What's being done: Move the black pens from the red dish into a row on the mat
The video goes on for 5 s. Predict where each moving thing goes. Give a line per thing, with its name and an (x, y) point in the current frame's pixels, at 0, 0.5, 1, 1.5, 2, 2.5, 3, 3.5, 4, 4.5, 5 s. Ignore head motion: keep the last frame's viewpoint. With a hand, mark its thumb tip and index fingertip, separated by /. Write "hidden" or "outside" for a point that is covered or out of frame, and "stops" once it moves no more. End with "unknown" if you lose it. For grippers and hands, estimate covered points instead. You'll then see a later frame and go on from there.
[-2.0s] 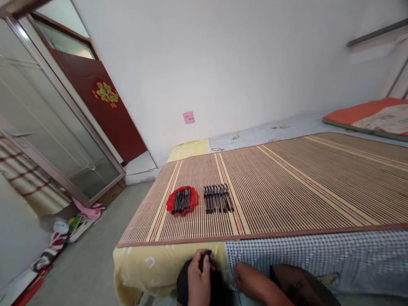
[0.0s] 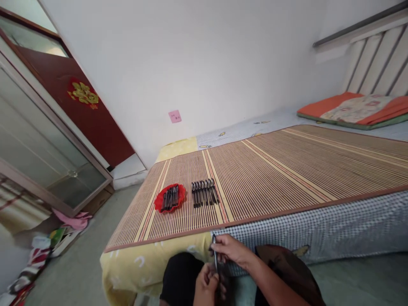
black pen: (215, 255) (218, 253) (213, 262) (211, 265) (215, 260) (214, 226) (211, 191) (212, 188) (209, 200) (207, 191) (208, 192)
black pen cap: hidden hidden hidden hidden hidden hidden (219, 179) (222, 178) (247, 169) (230, 174) (227, 174)
left hand: (222, 269)/(221, 271) (218, 261)/(219, 271) (217, 266)/(215, 270) (216, 268)/(211, 279) (218, 260)/(216, 266) (218, 226)/(214, 228) (211, 189)/(209, 191) (213, 187)/(214, 194) (214, 196)/(212, 204) (213, 190)/(210, 195) (212, 188)/(213, 194)
right hand: (210, 245)/(212, 250) (216, 238)/(217, 240) (214, 243)/(217, 248) (208, 250)/(213, 253) (212, 246)/(216, 250) (213, 215)/(215, 218) (210, 180)/(211, 182) (215, 179)/(213, 179) (238, 165)/(241, 166) (221, 173)/(222, 173) (220, 173)/(220, 174)

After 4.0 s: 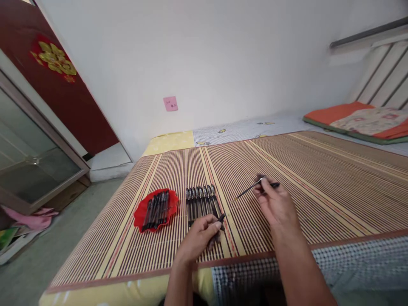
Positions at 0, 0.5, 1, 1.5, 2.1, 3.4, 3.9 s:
black pen: (216, 228) (213, 214) (215, 215) (223, 219) (224, 213) stops
black pen cap: (273, 185) (247, 189) (243, 189) (230, 198) (229, 191) (212, 192) (199, 199)
left hand: (223, 222)/(219, 231) (222, 212)/(216, 217) (220, 209)/(219, 216) (221, 211)/(224, 219) (207, 208)/(210, 211) (211, 206)/(213, 202) (202, 205)/(199, 205)
right hand: (261, 179)/(263, 179) (235, 187)/(234, 186) (233, 187)/(231, 187) (221, 198)/(221, 202) (224, 193)/(227, 197) (211, 190)/(208, 190) (202, 197)/(202, 196)

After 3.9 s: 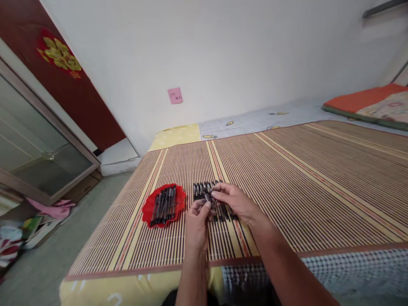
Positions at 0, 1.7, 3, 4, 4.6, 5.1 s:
black pen cap: (208, 196) (225, 185) hidden (226, 185) stops
left hand: (211, 202)/(208, 202) (191, 199)/(192, 201) (193, 200)/(193, 202) stops
right hand: (211, 194)/(211, 193) (224, 182)/(227, 184) unknown

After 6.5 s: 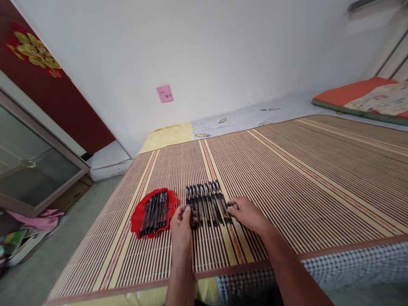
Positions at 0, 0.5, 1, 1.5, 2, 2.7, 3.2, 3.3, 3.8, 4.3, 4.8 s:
black pen: hidden hidden hidden hidden (147, 215) (175, 204) (223, 211) (221, 212) (223, 208) (220, 208) (217, 214)
black pen cap: hidden hidden hidden hidden hidden (173, 187) (225, 193) (224, 195) (228, 194) (234, 196) (232, 196)
left hand: (190, 205)/(191, 209) (192, 206)/(192, 209) (199, 209)/(200, 213) (182, 211)/(182, 212) (141, 216)/(138, 219) (174, 202)/(176, 212) (222, 210)/(222, 218) (222, 210)/(221, 215) (225, 212)/(221, 220) (224, 211)/(219, 212) (223, 213)/(219, 211)
right hand: (228, 209)/(226, 208) (228, 206)/(226, 205) (238, 195)/(235, 199) (242, 188)/(240, 189) (240, 186)/(238, 188) (239, 183)/(237, 184) (225, 193)/(223, 195) (223, 195)/(223, 197) (233, 189)/(234, 191) (231, 190)/(231, 193) (221, 196)/(224, 198)

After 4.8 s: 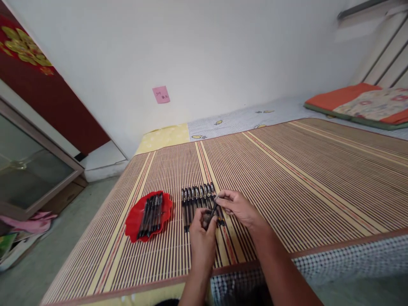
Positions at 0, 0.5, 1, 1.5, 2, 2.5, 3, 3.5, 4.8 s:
black pen: (211, 217) (215, 213) (215, 220) (216, 218) (217, 224) (210, 237) (220, 235) (225, 222) (225, 211)
left hand: (216, 216)/(213, 213) (214, 213)/(219, 220) (216, 213)/(216, 222) (220, 215)/(215, 218) (219, 216)/(217, 224) (212, 213)/(211, 216) (218, 217)/(217, 222) (226, 226)/(230, 220) (232, 232)/(237, 224)
right hand: (215, 200)/(218, 201) (216, 200)/(217, 200) (216, 203)/(216, 204) (216, 204)/(216, 205) (219, 199)/(218, 198) (231, 193)/(231, 193) (212, 212)/(216, 212) (224, 195)/(228, 198) (228, 197)/(222, 195)

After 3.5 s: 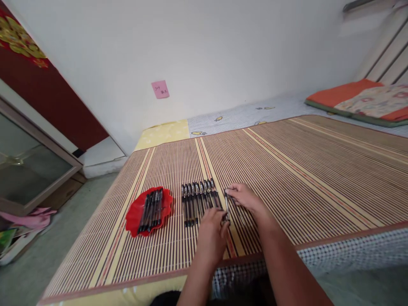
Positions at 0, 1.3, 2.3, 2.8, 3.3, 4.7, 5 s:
black pen: (225, 217) (224, 207) stops
black pen cap: (228, 196) (228, 196) (226, 198) (210, 199) (226, 178) hidden (216, 183)
left hand: (226, 221)/(229, 215) (231, 226)/(237, 219) (228, 214)/(226, 206) (213, 206)/(214, 209) (197, 203)/(198, 201) (189, 202)/(191, 202) (189, 202)/(191, 203)
right hand: (224, 190)/(228, 194) (228, 193)/(222, 191) (218, 187)/(216, 185) (210, 192)/(211, 192) (223, 178)/(224, 175) unknown

